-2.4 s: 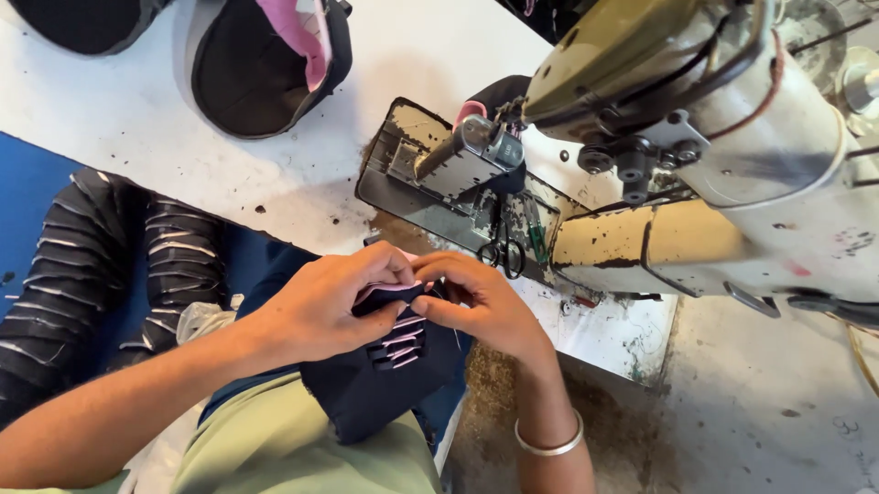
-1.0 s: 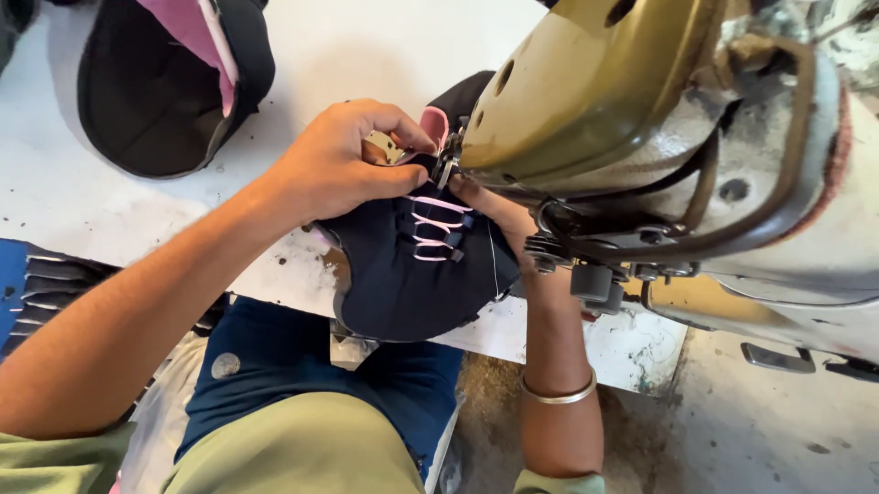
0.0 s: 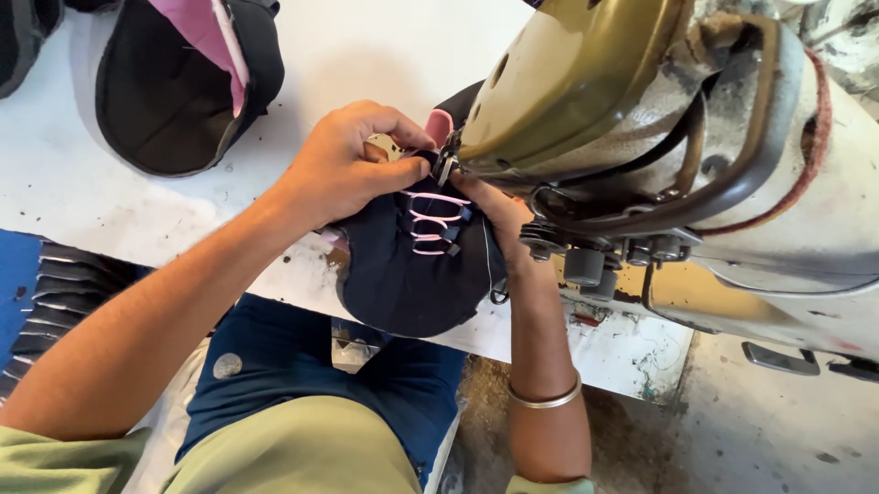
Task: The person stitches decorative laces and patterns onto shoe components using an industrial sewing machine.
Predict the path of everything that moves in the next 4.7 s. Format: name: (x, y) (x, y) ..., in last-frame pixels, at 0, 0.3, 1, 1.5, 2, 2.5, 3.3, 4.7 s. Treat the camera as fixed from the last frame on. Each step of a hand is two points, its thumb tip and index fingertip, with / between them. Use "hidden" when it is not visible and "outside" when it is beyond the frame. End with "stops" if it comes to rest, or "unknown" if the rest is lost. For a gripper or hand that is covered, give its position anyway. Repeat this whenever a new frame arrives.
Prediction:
metal reverse-stitch lever: (780, 360) (780, 360) (780, 360) (774, 364) (731, 358) (783, 363) (738, 358) (798, 382)
left hand: (421, 166)/(424, 149) (421, 168)/(425, 147) (424, 161)/(431, 143) (423, 163)/(430, 146) (418, 159)/(427, 146) (422, 158)/(427, 143) (423, 160)/(429, 144) outside
right hand: (459, 175)/(467, 148) (465, 177)/(464, 157) (478, 181)/(474, 165) (708, 311)/(754, 339) (664, 313)/(703, 337) (715, 314)/(764, 338) (666, 317)/(705, 336) (491, 272)/(477, 277)

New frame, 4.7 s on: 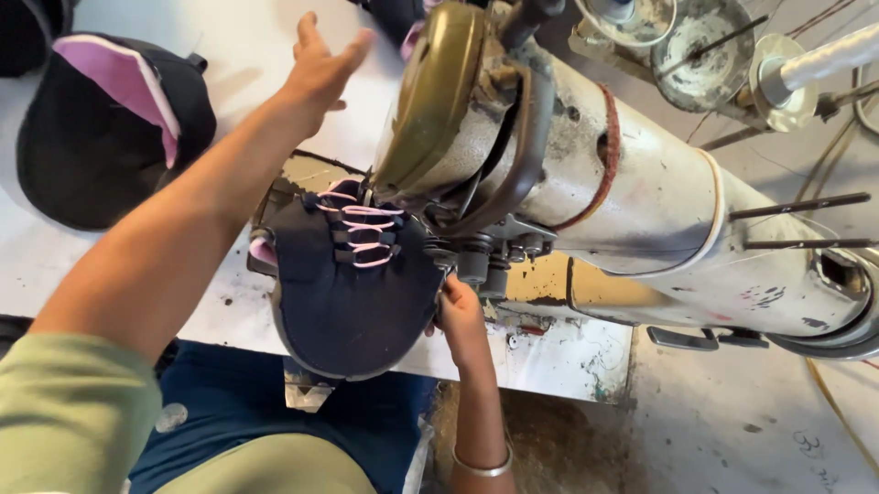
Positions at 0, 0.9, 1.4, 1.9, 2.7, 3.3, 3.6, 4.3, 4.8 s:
black shoe upper with pink lining: (350, 281) (392, 281) (393, 138) (312, 155) stops
black shoe upper with pink lining: (113, 132) (113, 132) (113, 132) (113, 132) (113, 132) (129, 155) (214, 202) (268, 304) (270, 346)
stack of nested shoe uppers: (27, 30) (27, 30) (27, 30) (27, 30) outside outside stops
pink shoelace: hidden hidden hidden hidden hidden hidden (200, 196) (273, 317) (315, 343)
black scissors: (442, 281) (422, 290) (411, 295) stops
sewing machine handwheel: (841, 343) outside outside outside stops
left hand: (373, 50)/(321, 13) (353, 262)/(309, 203) (436, 226)/(430, 192) (178, 208)/(132, 195) outside (201, 205)/(118, 154) (151, 242)/(196, 240) (247, 331)/(220, 283) (231, 386)/(208, 328)
right hand: (433, 287)/(421, 293) (865, 347)/(870, 313) outside/(859, 303) unknown

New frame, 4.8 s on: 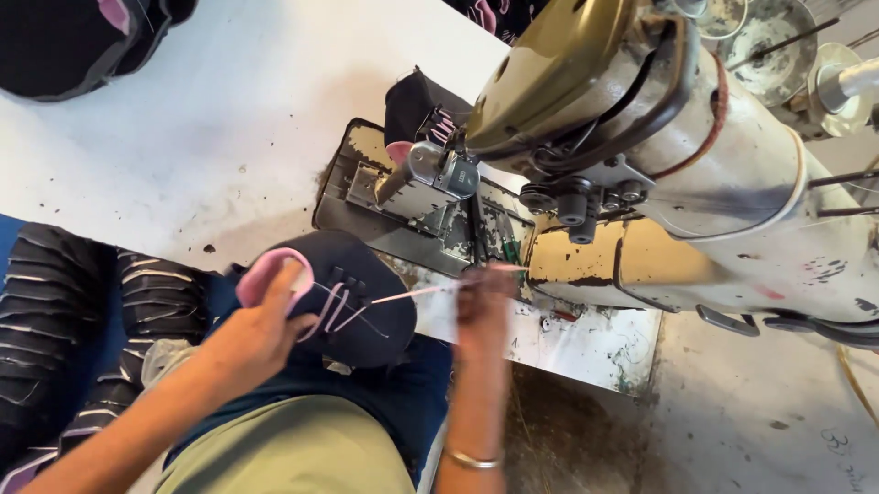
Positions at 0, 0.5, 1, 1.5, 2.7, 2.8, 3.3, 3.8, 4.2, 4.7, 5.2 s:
black shoe upper with pink lining: (334, 299) (356, 325) (339, 312) (342, 306) (351, 305) (350, 306) (328, 328) (344, 327) (337, 321) (336, 324) (347, 339)
pink shoelace: (374, 302) (389, 320) (364, 306) (364, 305) (360, 297) (359, 298) (360, 350) (355, 349) (354, 355) (356, 355) (373, 333)
left hand: (307, 324)/(295, 268) (321, 331)/(337, 288) (336, 376)/(339, 284) (336, 357)/(336, 276) (324, 297)/(329, 269) (323, 296)/(329, 269) (309, 335)/(329, 283) (312, 351)/(342, 295) (336, 329)/(333, 308) (331, 351)/(353, 309) (315, 348)/(338, 292)
right hand: (500, 273)/(490, 274) (511, 311)/(506, 315) (372, 360)/(373, 348) (375, 358)/(376, 350) (354, 354)/(356, 335) (351, 350)/(354, 336) (595, 298)/(578, 300) (387, 322)/(387, 316) (374, 326)/(379, 316) (371, 327)/(377, 308) (536, 306)/(529, 312)

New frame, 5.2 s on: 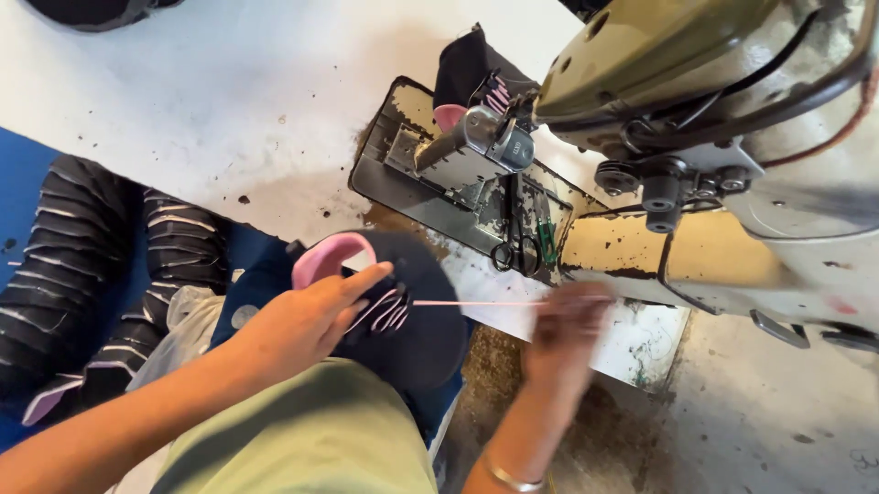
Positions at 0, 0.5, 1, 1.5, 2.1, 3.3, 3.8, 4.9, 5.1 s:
black shoe upper with pink lining: (385, 309) (383, 293) (382, 294) (389, 290) (393, 315) (381, 311) (404, 337) (370, 395) (378, 402)
pink shoelace: (409, 305) (399, 302) (401, 304) (398, 293) (411, 324) (382, 332) (417, 318) (390, 366) (398, 373)
left hand: (351, 316)/(378, 260) (368, 366)/(394, 282) (366, 354)/(392, 282) (363, 331)/(389, 274) (360, 325)/(379, 256) (379, 302)/(384, 295) (388, 339)/(386, 270) (384, 328)/(399, 295) (396, 340)/(406, 307)
right hand: (585, 291)/(578, 297) (395, 350)/(399, 337) (398, 351)/(402, 341) (379, 350)/(381, 327) (518, 271)/(518, 268) (402, 308)/(416, 291) (518, 283)/(514, 273) (404, 332)/(415, 303) (417, 344)/(418, 294)

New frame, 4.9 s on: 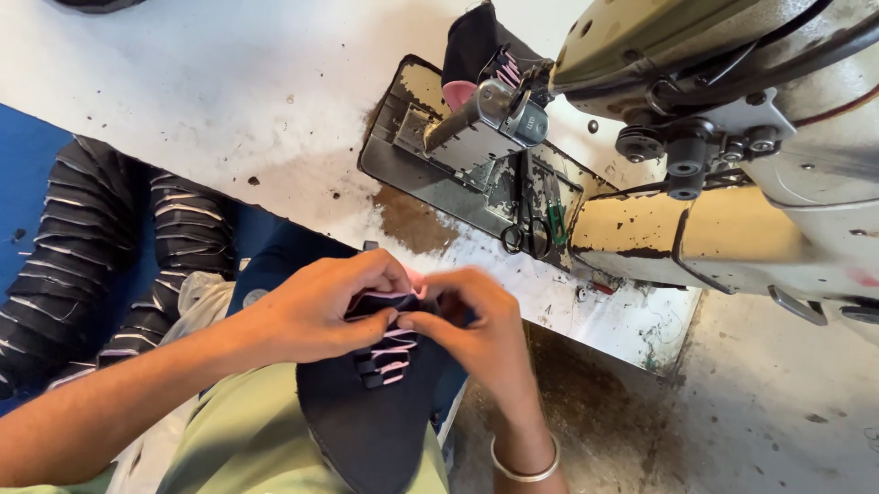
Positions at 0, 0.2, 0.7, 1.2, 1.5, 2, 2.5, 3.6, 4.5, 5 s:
black shoe upper with pink lining: (374, 381) (381, 386) (441, 269) (465, 214) (462, 219) (470, 211) (468, 211) (465, 211) (461, 210) (468, 199)
pink shoelace: (394, 353) (402, 359) (465, 256) (489, 178) (482, 180) (489, 170) (493, 171) (489, 171) (484, 171) (492, 159)
metal reverse-stitch lever: (795, 305) (795, 305) (795, 305) (795, 305) (795, 305) (795, 305) (795, 305) (795, 305) (759, 306) (763, 300)
left hand: (389, 315)/(405, 282) (401, 327)/(412, 294) (469, 214)/(477, 177) (498, 115)/(500, 84) (497, 117)/(495, 101) (495, 113)/(496, 98) (497, 115)/(499, 100) (493, 110)/(496, 100) (493, 105)/(496, 98) (494, 102)/(497, 97)
right hand: (410, 320)/(421, 290) (421, 332)/(423, 282) (489, 224)/(511, 224) (529, 132)/(543, 106) (516, 140)/(535, 115) (612, 215)/(630, 199) (537, 188)/(560, 131) (738, 273)/(784, 280) (702, 266)/(739, 287) (702, 272)/(731, 291)

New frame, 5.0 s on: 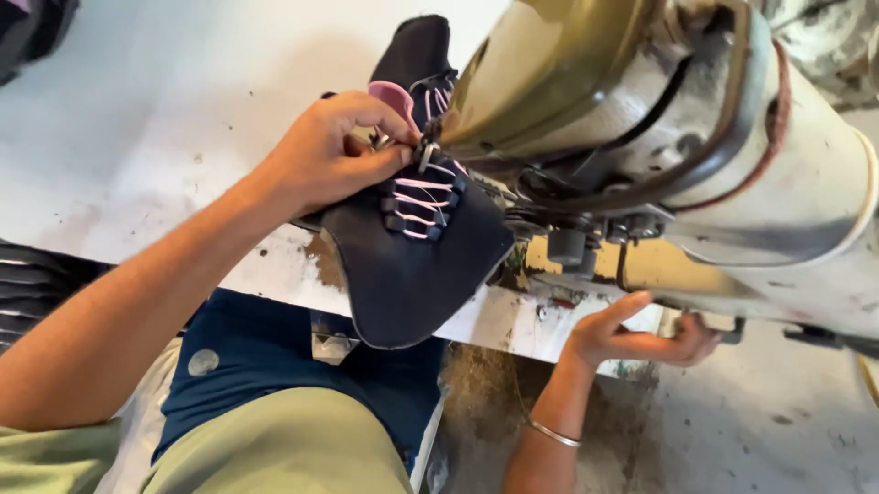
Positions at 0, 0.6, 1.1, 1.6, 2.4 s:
black shoe upper with pink lining: (415, 71) (416, 87) (459, 20) hidden hidden
black shoe upper with pink lining: (408, 244) (407, 239) (407, 239) (433, 232) (451, 247)
black scissors: hidden (479, 282) (491, 266) hidden hidden
metal reverse-stitch lever: (714, 331) (741, 336) stops
left hand: (400, 162)/(404, 154) (410, 106)/(407, 66) (440, 77)/(423, 27) (403, 214)/(376, 93) (412, 230)/(367, 185)
right hand: (653, 301)/(686, 317) (461, 283)/(468, 279) (475, 268)/(473, 263) (645, 306)/(644, 284) (765, 326)/(797, 298)

